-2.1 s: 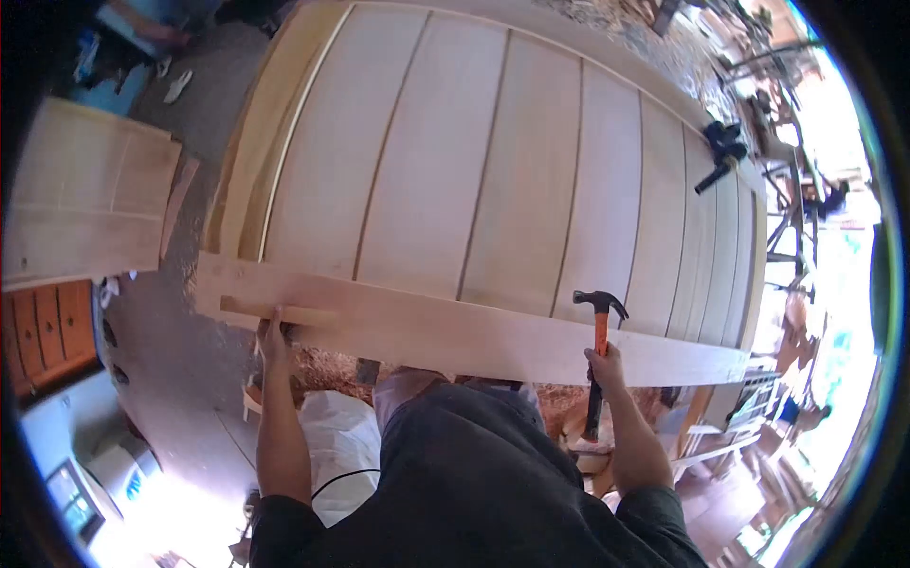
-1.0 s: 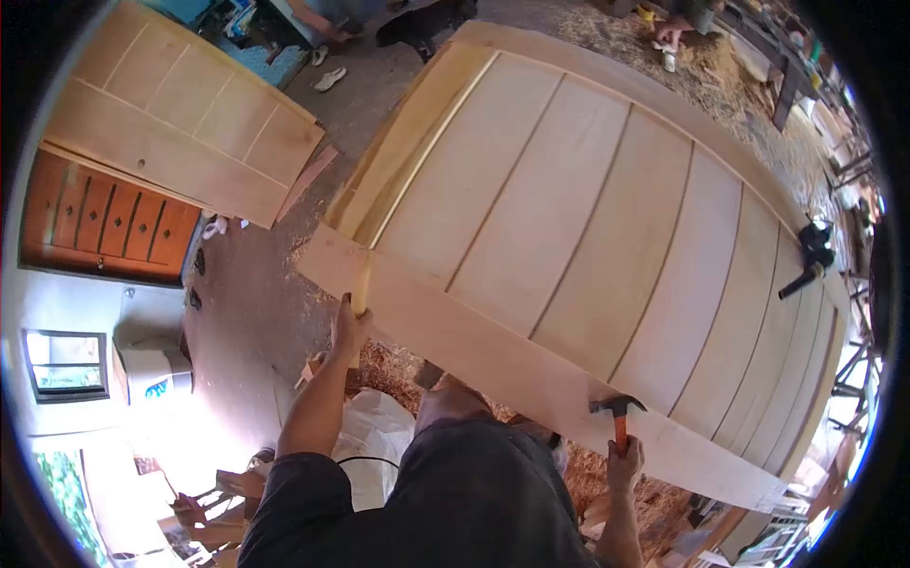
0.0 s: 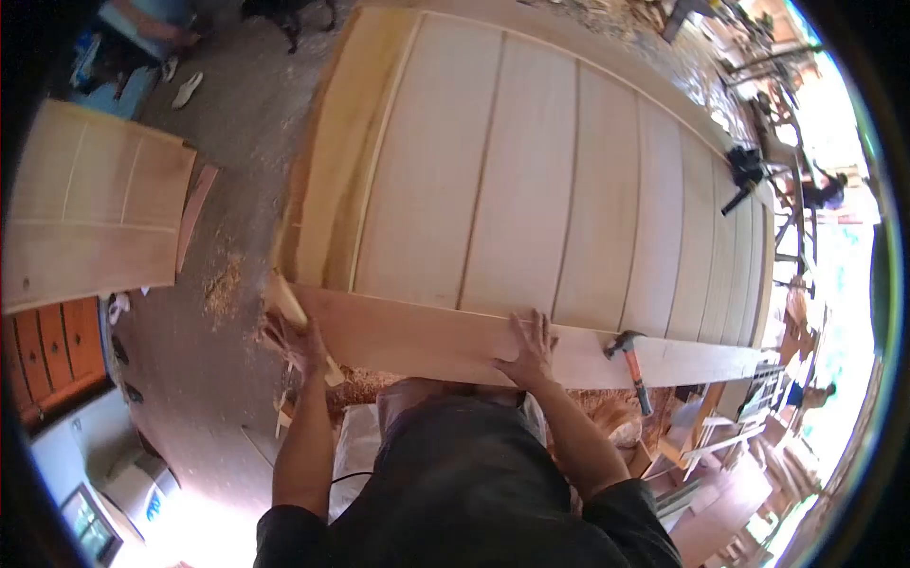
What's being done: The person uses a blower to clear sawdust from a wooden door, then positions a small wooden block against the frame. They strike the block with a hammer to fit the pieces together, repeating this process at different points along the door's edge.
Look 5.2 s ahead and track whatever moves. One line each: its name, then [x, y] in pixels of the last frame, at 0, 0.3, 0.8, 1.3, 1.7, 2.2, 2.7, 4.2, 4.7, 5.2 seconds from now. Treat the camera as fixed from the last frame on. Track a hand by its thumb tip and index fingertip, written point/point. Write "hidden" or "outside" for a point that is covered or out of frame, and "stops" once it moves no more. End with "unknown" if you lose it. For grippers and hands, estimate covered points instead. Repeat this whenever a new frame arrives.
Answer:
claw hammer with orange and black handle: [634, 369] [634, 369] [650, 374] [674, 404] [700, 390] [739, 377] [734, 365] [734, 365] [732, 364] [715, 373]
small wooden block: [303, 327] [298, 331] [543, 354] [541, 356] [591, 355] [646, 358] [681, 346] [714, 350] [707, 363] [589, 423]
left hand: [314, 319]/[273, 309] [311, 316]/[272, 308] [532, 377]/[542, 341] [533, 369]/[541, 338] [587, 372]/[589, 346] [645, 372]/[645, 353] [680, 365]/[679, 345] [713, 361]/[715, 338] [708, 370]/[708, 351] [591, 433]/[581, 420]
right hand: [494, 362]/[517, 316] [590, 369]/[616, 346] [658, 387]/[661, 385] [675, 406]/[674, 405] [704, 400]/[705, 399] [742, 381]/[744, 378] [750, 366]/[754, 359] [754, 355]/[761, 354] [738, 364]/[746, 353] [710, 377]/[714, 375]

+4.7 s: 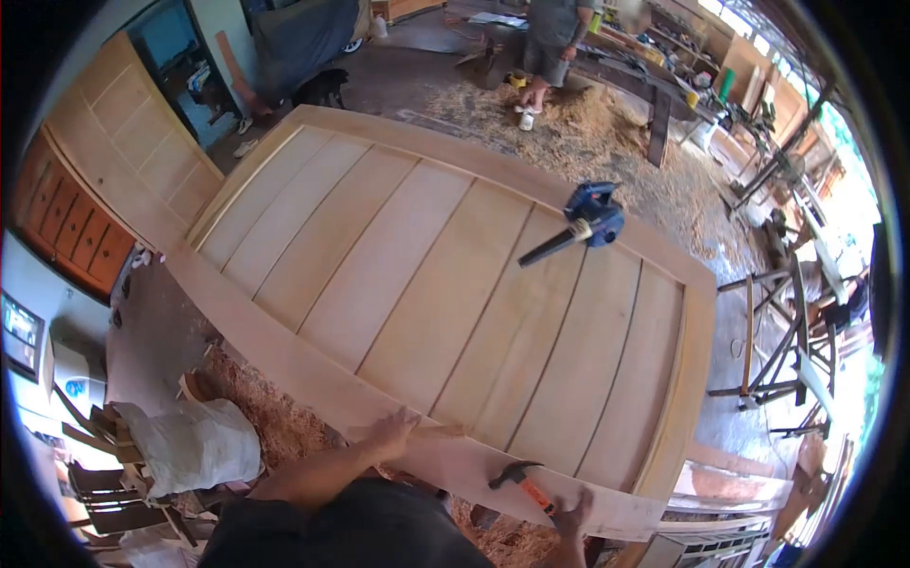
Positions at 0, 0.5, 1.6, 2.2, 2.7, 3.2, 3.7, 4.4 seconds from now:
claw hammer with orange and black handle: [539, 496] [406, 448] [197, 280] [196, 297] [195, 337] [218, 337] [227, 345] [200, 279]
small wooden block: [405, 432] [258, 412] [157, 337] [166, 255] [170, 263] [170, 266] [171, 268] [172, 276]
left hand: [405, 443]/[416, 418] [255, 422]/[255, 404] [158, 347]/[156, 347] [166, 257]/[171, 253] [171, 265]/[174, 262] [168, 272]/[177, 267] [171, 270]/[179, 266] [182, 269]/[186, 253]
right hand: [560, 501]/[583, 488] [409, 458]/[416, 457] [193, 284]/[196, 275] [193, 299]/[197, 305] [193, 333]/[193, 340] [213, 329]/[217, 334] [223, 342]/[229, 343] [200, 281]/[205, 277]

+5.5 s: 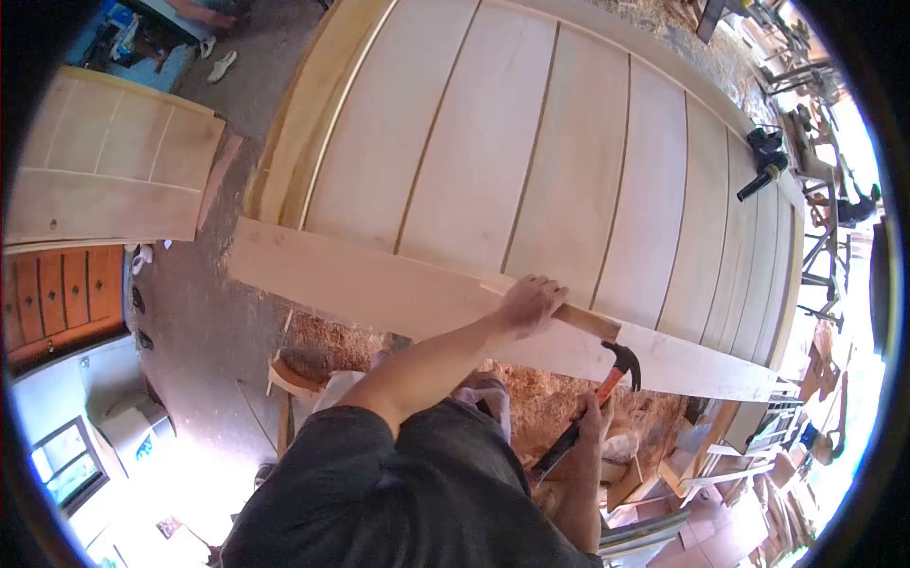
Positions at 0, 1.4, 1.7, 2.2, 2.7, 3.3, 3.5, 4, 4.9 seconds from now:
claw hammer with orange and black handle: [594, 403] [647, 396] [630, 409] [620, 371] [662, 410] [690, 399] [691, 395] [709, 407] [692, 400]
small wooden block: [550, 305] [561, 296] [565, 308] [352, 187] [642, 337] [641, 322] stops
left hand: [555, 317]/[560, 297] [564, 302]/[566, 292] [568, 313]/[569, 301] [370, 186]/[364, 191] [648, 342]/[649, 330] [647, 322]/[645, 318] stops
right hand: [589, 393]/[591, 393] [641, 386]/[643, 386] [623, 403]/[628, 399] [613, 361]/[614, 366] [661, 396]/[661, 399] [683, 395]/[684, 397] [688, 395]/[690, 396] [703, 397]/[702, 398] [683, 399]/[687, 396]

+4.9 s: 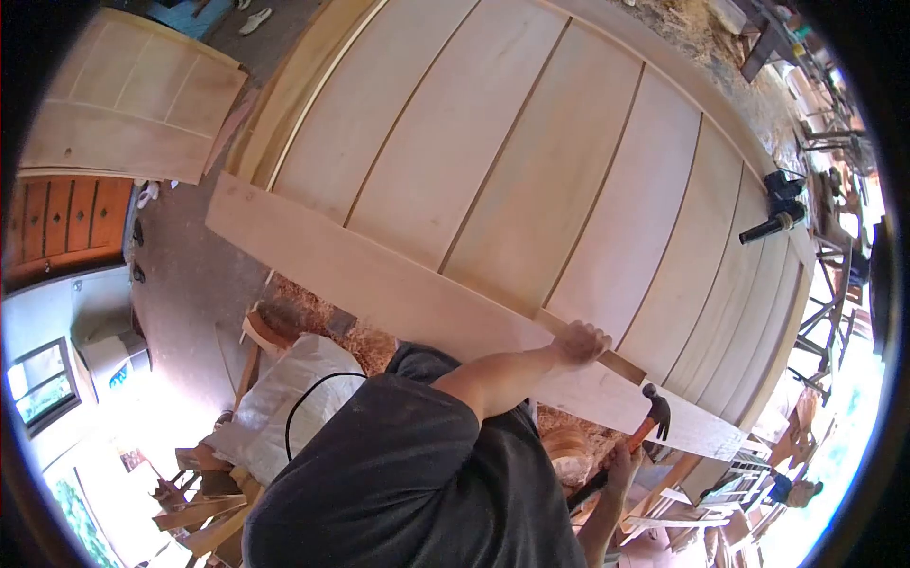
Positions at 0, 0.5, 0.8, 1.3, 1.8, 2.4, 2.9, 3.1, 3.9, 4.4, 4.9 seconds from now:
claw hammer with orange and black handle: [630, 446] [645, 453] [628, 449] [582, 446] [565, 440] [564, 446] [628, 461] [656, 471] [681, 462] [692, 470] [663, 476]
small wooden block: [590, 346] [591, 345] [591, 344] [492, 339] [500, 343] [479, 341] [648, 389] [658, 385] stops
left hand: [596, 349]/[596, 345] [596, 348]/[596, 343] [597, 349]/[597, 345] [512, 346]/[520, 321] [508, 336]/[513, 315] [503, 341]/[509, 306] [643, 393]/[652, 384] [655, 395]/[661, 382] [659, 384]/[659, 379] stops
right hand: [620, 443]/[626, 441] [639, 443]/[645, 443] [615, 445]/[620, 448] [572, 443]/[576, 446] [552, 431]/[554, 434] [558, 436]/[559, 440] [626, 454]/[627, 454] [656, 463]/[656, 466] [679, 456]/[684, 453] [679, 456]/[681, 456] [664, 472]/[664, 472]

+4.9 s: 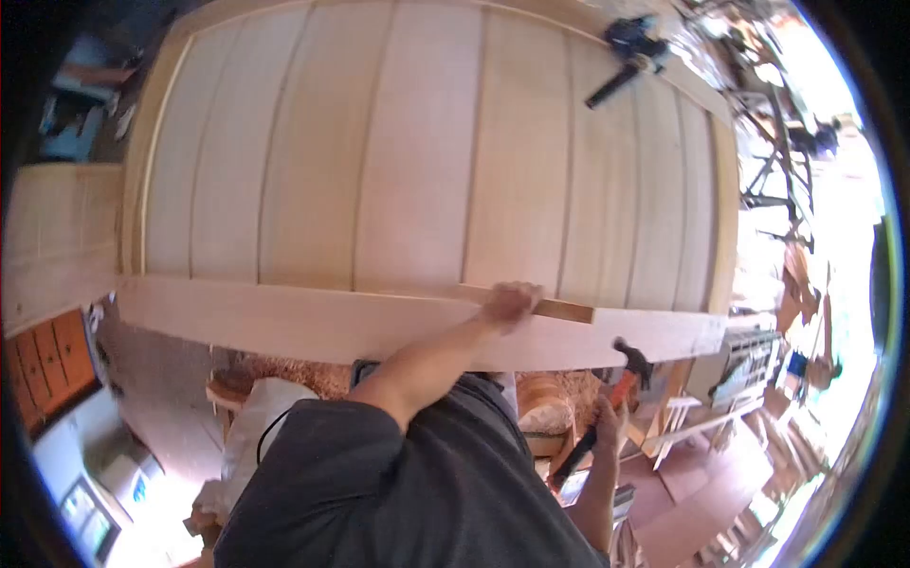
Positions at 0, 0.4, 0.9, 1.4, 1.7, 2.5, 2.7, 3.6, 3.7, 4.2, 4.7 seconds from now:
claw hammer with orange and black handle: [609, 405] [601, 399] [655, 387] [675, 373] [679, 378] [684, 378] [688, 379] [653, 383] [654, 382] [663, 374] [613, 357]
small wooden block: [526, 302] [581, 368] [612, 311] [612, 308] [611, 308] [611, 307] [612, 306] [583, 363] [581, 365] [570, 375] [412, 350]
left hand: [533, 308]/[533, 303] [590, 372]/[590, 365] [615, 310]/[614, 305] [616, 309]/[614, 303] [615, 308]/[613, 302] [615, 306]/[612, 302] [615, 307]/[613, 303] [593, 362]/[586, 348] [593, 361]/[583, 348] [590, 362]/[583, 344] [433, 354]/[412, 342]
right hand: [606, 400]/[608, 400] [595, 399]/[598, 395] [649, 383]/[651, 381] [667, 373]/[671, 364] [672, 375]/[676, 366] [671, 372]/[674, 370] [680, 376]/[683, 368] [648, 382]/[649, 379] [648, 382]/[650, 379] [656, 379]/[660, 377] [605, 363]/[614, 358]

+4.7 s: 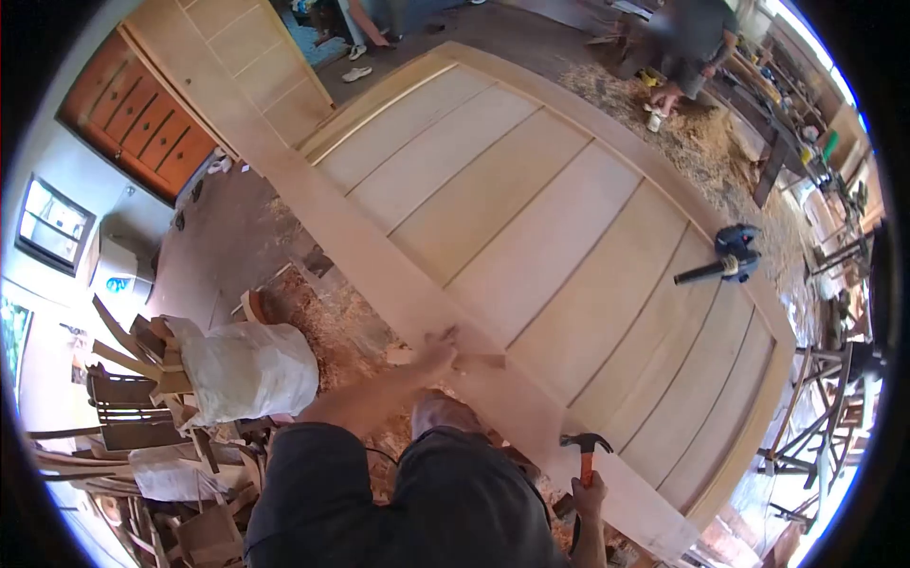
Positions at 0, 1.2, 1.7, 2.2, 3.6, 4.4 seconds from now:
claw hammer with orange and black handle: [586, 480] [455, 326] [457, 326] [466, 332] [491, 409] [499, 420]
small wooden block: [446, 358] [310, 189] [310, 188] [312, 195] [477, 307] [477, 309]
left hand: [458, 372]/[450, 354] [312, 195]/[298, 188] [316, 192]/[301, 187] [317, 199]/[306, 190] [483, 313]/[485, 308] [484, 311]/[487, 310]
right hand: [576, 481]/[585, 482] [447, 318]/[456, 314] [449, 320]/[459, 312] [456, 326]/[466, 321] [494, 396]/[495, 406] [501, 412]/[502, 418]

